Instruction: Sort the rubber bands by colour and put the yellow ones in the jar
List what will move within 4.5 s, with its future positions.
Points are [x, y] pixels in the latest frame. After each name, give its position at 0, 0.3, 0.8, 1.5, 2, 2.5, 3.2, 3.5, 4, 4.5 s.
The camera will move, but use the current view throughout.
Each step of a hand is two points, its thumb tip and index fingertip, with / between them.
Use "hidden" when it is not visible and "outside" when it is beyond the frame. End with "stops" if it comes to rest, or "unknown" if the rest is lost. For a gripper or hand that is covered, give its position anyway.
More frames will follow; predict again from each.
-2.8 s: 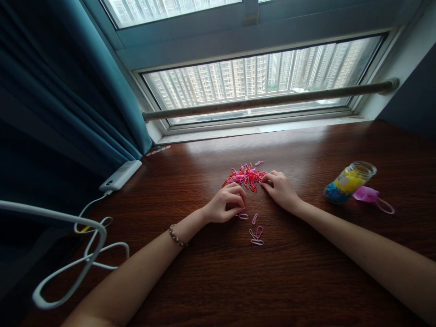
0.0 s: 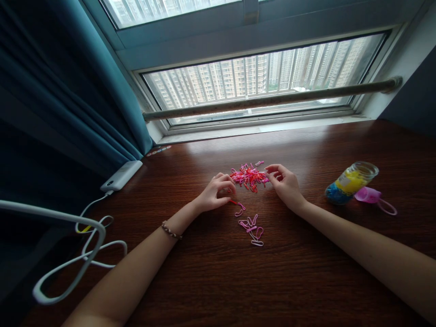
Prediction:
pink rubber band: [265, 174] [245, 207] hidden hidden hidden hidden hidden hidden hidden hidden
pink rubber band: hidden hidden hidden hidden [226, 180] [228, 181] [252, 226] [253, 230] hidden hidden
pink rubber band: hidden hidden hidden hidden hidden hidden hidden [271, 176] [269, 170] [243, 227]
left hand: [233, 199]/[237, 197] [231, 196]/[231, 198] [227, 182]/[229, 181] [224, 179]/[225, 179] [224, 180]/[225, 179] [227, 181]/[226, 183] [253, 230]/[253, 232] [254, 235]/[258, 236] [222, 176]/[223, 176] [227, 182]/[229, 183]
right hand: [267, 174]/[265, 171] [251, 205]/[249, 205] [250, 221]/[237, 213] [253, 193]/[250, 199] [273, 176]/[268, 172] [272, 177]/[268, 174] [271, 178]/[268, 175] [274, 175]/[270, 170] [270, 172]/[270, 166] [250, 224]/[245, 223]

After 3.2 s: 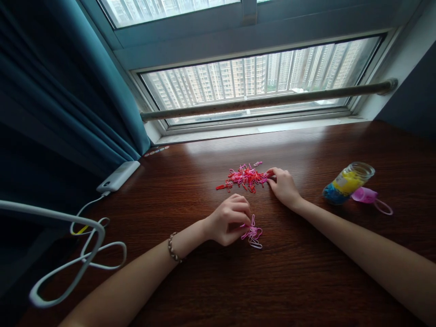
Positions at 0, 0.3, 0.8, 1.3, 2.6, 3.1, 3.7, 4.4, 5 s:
pink rubber band: hidden [269, 177] [267, 171] [241, 228] hidden hidden hidden hidden hidden
pink rubber band: hidden hidden hidden hidden hidden hidden [228, 180] [251, 220] hidden
pink rubber band: hidden hidden hidden hidden [264, 179] [266, 179] [267, 178] [266, 176] [245, 230]
left hand: [251, 231]/[251, 233] [252, 235]/[256, 236] [221, 177]/[221, 177] [226, 183]/[227, 183] [224, 180]/[224, 181] [223, 181]/[223, 179] [227, 182]/[228, 181] [249, 224]/[256, 222] [230, 186]/[236, 184]
right hand: [269, 178]/[266, 175] [272, 175]/[268, 171] [268, 172]/[268, 167] [248, 225]/[243, 224] [268, 181]/[265, 178] [270, 177]/[264, 172] [270, 173]/[265, 172] [268, 171]/[265, 174] [248, 230]/[246, 227]

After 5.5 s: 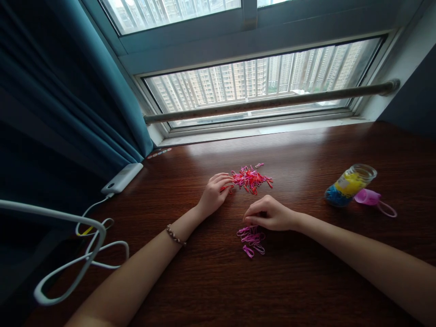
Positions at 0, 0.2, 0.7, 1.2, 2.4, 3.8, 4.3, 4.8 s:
pink rubber band: hidden [232, 185] [256, 226] [245, 226] stops
left hand: [231, 187]/[236, 183] [231, 186]/[233, 186] [255, 227]/[258, 226] [251, 218]/[253, 211] [230, 187]/[229, 186] [235, 189]/[237, 189] [236, 191]/[243, 185] [236, 193]/[242, 187]
right hand: [248, 222]/[245, 227] [259, 187]/[254, 189] [271, 179]/[269, 173] [272, 179]/[269, 172] [266, 176]/[265, 177] [264, 183]/[258, 182] [260, 190]/[251, 187] [262, 182]/[257, 180]

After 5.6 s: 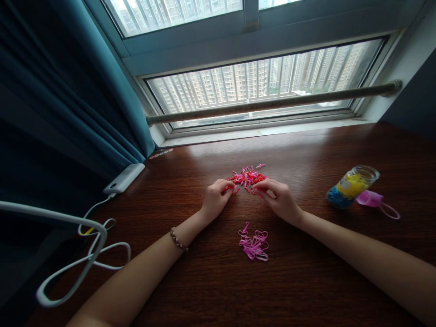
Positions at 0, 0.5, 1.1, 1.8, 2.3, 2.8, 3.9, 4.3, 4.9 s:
pink rubber band: [236, 188] [245, 200] hidden hidden hidden hidden hidden hidden hidden
pink rubber band: hidden hidden hidden hidden [235, 188] [253, 224] hidden hidden hidden
pink rubber band: hidden hidden hidden hidden hidden hidden hidden [265, 178] [247, 222]
left hand: [234, 189]/[236, 189] [244, 205]/[248, 205] [251, 207]/[253, 192] [252, 206]/[250, 186] [234, 187]/[235, 186] [252, 225]/[254, 226] [240, 196]/[245, 187] [240, 197]/[246, 187] [234, 189]/[235, 187]
right hand: [259, 191]/[254, 190] [267, 182]/[261, 181] [268, 184]/[262, 184] [267, 183]/[260, 183] [266, 186]/[260, 183] [266, 185]/[261, 178] [269, 181]/[265, 174] [270, 181]/[262, 177] [249, 224]/[245, 223]

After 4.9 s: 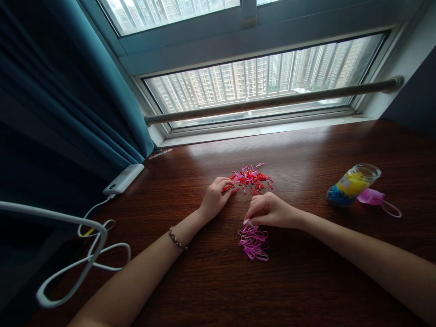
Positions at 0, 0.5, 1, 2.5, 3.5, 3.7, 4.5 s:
pink rubber band: hidden [230, 184] [262, 234] hidden hidden hidden hidden
left hand: [234, 189]/[235, 186] [230, 184]/[227, 184] [261, 237]/[265, 238] [232, 186]/[236, 181] [228, 185]/[231, 184] [229, 186]/[233, 184] [246, 207]/[250, 208]
right hand: [249, 224]/[245, 223] [258, 224]/[249, 232] [271, 181]/[266, 173] [272, 178]/[263, 175] [271, 175]/[268, 173] [265, 181]/[261, 178] [258, 192]/[249, 188]

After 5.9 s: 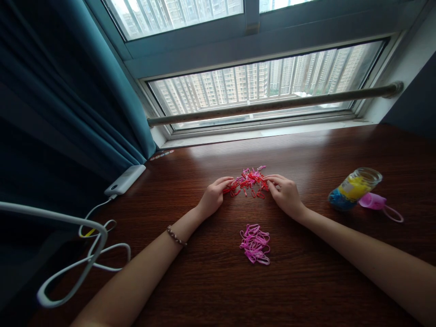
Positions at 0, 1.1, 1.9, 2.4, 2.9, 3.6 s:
left hand: [224, 188]/[236, 182] [225, 181]/[224, 179] [225, 179]/[222, 180] stops
right hand: [269, 182]/[262, 181] [271, 176]/[269, 179] [266, 182]/[265, 181] [267, 181]/[271, 183] [268, 181]/[268, 181] [272, 179]/[264, 173]

